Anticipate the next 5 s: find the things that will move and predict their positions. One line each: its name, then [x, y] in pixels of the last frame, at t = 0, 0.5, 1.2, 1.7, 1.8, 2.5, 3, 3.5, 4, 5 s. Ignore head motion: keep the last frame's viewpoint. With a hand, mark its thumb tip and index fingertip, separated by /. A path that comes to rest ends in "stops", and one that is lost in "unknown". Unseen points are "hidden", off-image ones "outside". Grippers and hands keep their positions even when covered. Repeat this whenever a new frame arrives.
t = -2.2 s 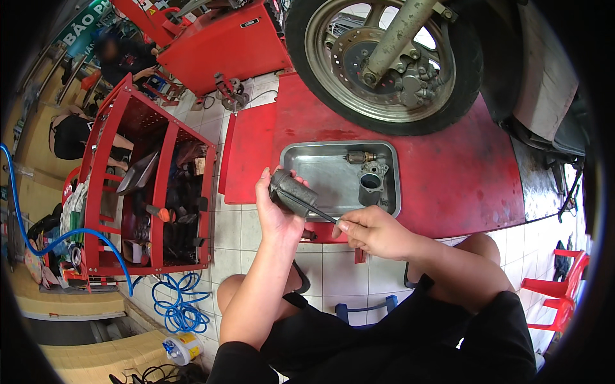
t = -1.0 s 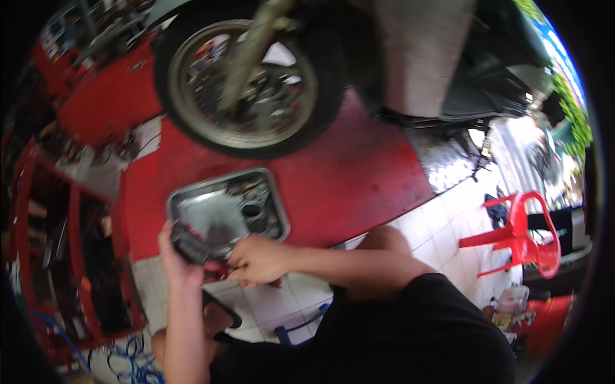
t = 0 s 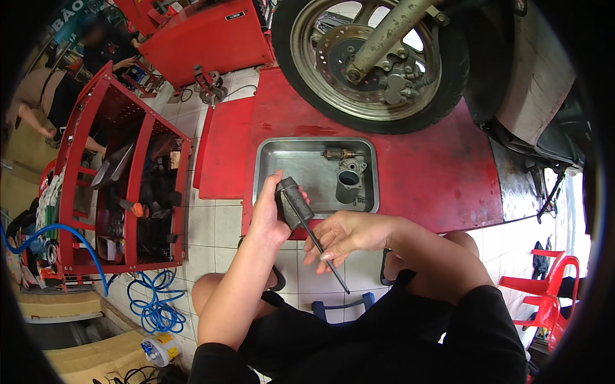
left hand: [278, 170]/[292, 180] [277, 168]/[293, 183] [276, 167]/[292, 182] [276, 168]/[290, 182] [275, 167]/[289, 182] [277, 169]/[292, 181] [266, 164]/[283, 178] [271, 165]/[286, 180] stops
right hand: [321, 257]/[309, 253] [318, 262]/[299, 248] [319, 255]/[309, 244] [315, 256]/[304, 247] [313, 254]/[300, 247] [318, 254]/[309, 242] [319, 247]/[309, 241] [319, 242]/[307, 239] [317, 252]/[309, 239] [317, 244]/[304, 242]

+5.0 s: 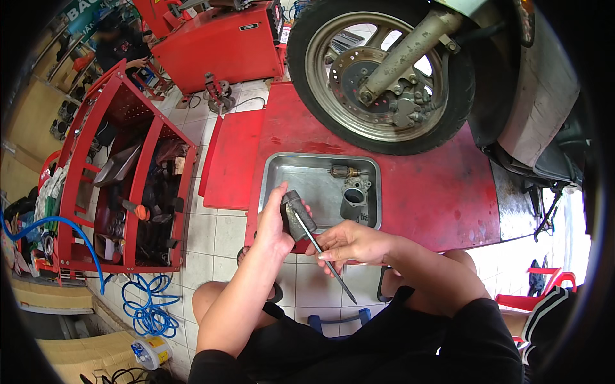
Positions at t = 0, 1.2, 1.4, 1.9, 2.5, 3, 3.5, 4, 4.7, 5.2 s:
grey cylindrical starter motor: [298, 215] [304, 217] [305, 216] [298, 214] [293, 213] [295, 211] [303, 216] [245, 201] [256, 203] [307, 208]
long black screwdriver shaft: [323, 256] [322, 256] [322, 259] [319, 252] [318, 251] [316, 239] [324, 200] [316, 212] [357, 195] [345, 235]
left hand: [283, 181]/[295, 195] [292, 184]/[301, 198] [295, 184]/[302, 199] [287, 181]/[296, 195] [277, 179]/[290, 195] [280, 179]/[291, 192] [294, 182]/[299, 192] [223, 170]/[236, 178] [233, 168]/[249, 182] [287, 173]/[304, 185]
right hand: [321, 258]/[307, 255] [317, 268]/[309, 262] [324, 273]/[310, 263] [319, 265]/[308, 259] [318, 257]/[306, 247] [310, 241]/[308, 245] [302, 207]/[310, 204] [301, 219]/[308, 217] [336, 192]/[335, 189] [313, 232]/[317, 223]

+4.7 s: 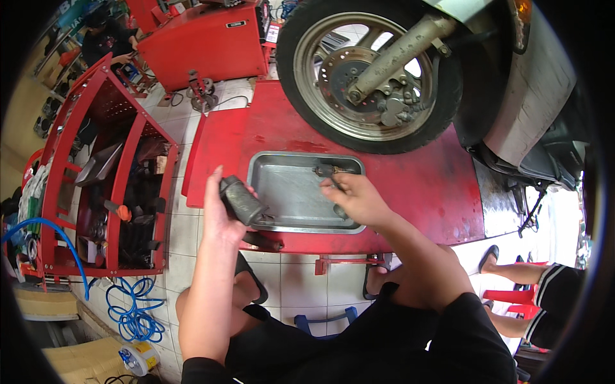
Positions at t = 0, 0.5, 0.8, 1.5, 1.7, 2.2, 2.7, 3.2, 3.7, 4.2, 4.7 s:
grey cylindrical starter motor: [242, 201] [295, 206] [304, 208] [315, 209] [298, 216] [289, 216] [296, 226] [296, 228] [295, 228] [292, 231] [286, 225]
long black screwdriver shaft: [344, 193] [333, 232] [330, 226] [344, 230] [336, 241] [375, 231] [372, 192] [375, 218] [373, 217] [369, 211] [364, 221]
left hand: [219, 165]/[235, 179] [274, 170]/[291, 183] [301, 182]/[299, 185] [268, 189]/[319, 176] [260, 180]/[309, 196] [260, 179]/[295, 197] [285, 184]/[303, 208] [289, 187]/[302, 208] [285, 188]/[301, 209] [290, 194]/[295, 210] [279, 201]/[282, 205]
right hand: [323, 189]/[322, 187] [301, 230]/[303, 221] [305, 233]/[313, 227] [329, 235]/[319, 236] [312, 236]/[313, 250] [356, 209]/[335, 196] [359, 192]/[343, 219] [349, 207]/[345, 214] [348, 205]/[343, 215] [352, 202]/[335, 207] [354, 219]/[355, 220]

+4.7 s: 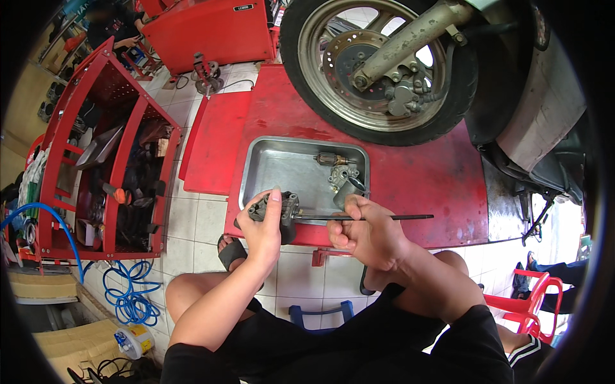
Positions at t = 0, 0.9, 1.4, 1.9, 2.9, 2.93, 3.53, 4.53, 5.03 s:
grey cylindrical starter motor: [282, 215] [288, 220] [289, 217] [288, 216] [291, 213] [291, 213] [287, 213] [287, 212] [261, 200]
long black screwdriver shaft: [363, 217] [367, 221] [366, 196] [363, 193] [365, 195] [366, 195] [364, 197] [369, 196] [348, 187]
left hand: [275, 190]/[279, 194] [281, 176]/[295, 201] [280, 172]/[294, 198] [276, 173]/[289, 197] [281, 171]/[292, 194] [281, 171]/[292, 194] [280, 169]/[291, 194] [271, 165]/[291, 192] [235, 161]/[270, 165]
right hand: [353, 214]/[354, 216] [331, 220]/[329, 212] [330, 197]/[326, 187] [324, 197]/[324, 189] [321, 197]/[327, 194] [321, 196]/[327, 193] [321, 195]/[324, 190] [337, 175]/[320, 188] [320, 162]/[302, 181]

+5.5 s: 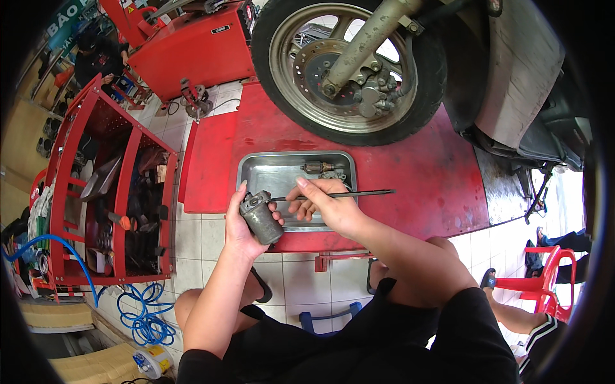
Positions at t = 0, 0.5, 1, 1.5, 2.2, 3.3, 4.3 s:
grey cylindrical starter motor: [261, 218] [241, 224] [231, 227] [256, 227] [268, 225] [267, 234] [281, 238]
long black screwdriver shaft: [332, 195] [353, 190] [362, 190] [347, 222] [353, 222] [347, 239] [352, 216]
left hand: [240, 183]/[265, 194] [226, 190]/[243, 205] [211, 193]/[232, 209] [225, 187]/[262, 202] [249, 188]/[269, 202] [260, 195]/[272, 212] [268, 197]/[288, 217]
right hand: [301, 178]/[289, 200] [320, 174]/[310, 195] [328, 176]/[314, 191] [324, 211]/[298, 215] [330, 211]/[307, 216] [317, 234]/[308, 229] [307, 215]/[317, 207]

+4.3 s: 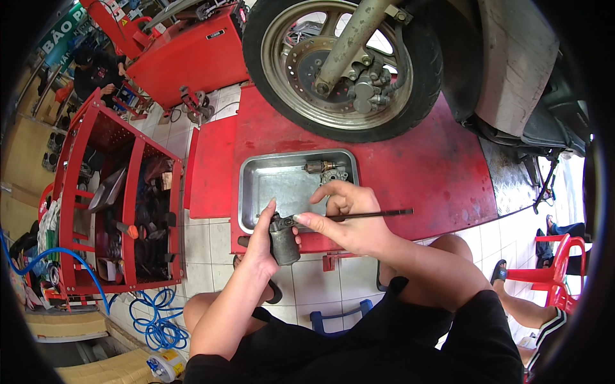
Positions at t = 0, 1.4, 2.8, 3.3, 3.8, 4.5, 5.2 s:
grey cylindrical starter motor: [283, 240] [274, 233] [266, 230] [250, 232] [242, 235] [239, 229] [239, 229]
long black screwdriver shaft: [352, 216] [334, 186] [332, 200] [303, 197] [295, 199] [326, 184] [308, 216]
left hand: [269, 200]/[290, 219] [256, 195]/[277, 212] [248, 194]/[269, 209] [233, 199]/[251, 213] [223, 202]/[243, 217] [218, 196]/[240, 210] [216, 196]/[238, 209]
right hand: [305, 217]/[316, 208] [326, 192]/[327, 192] [318, 202]/[318, 199] [287, 189]/[285, 202] [279, 199]/[274, 203] [304, 179]/[303, 181] [287, 214]/[283, 211]

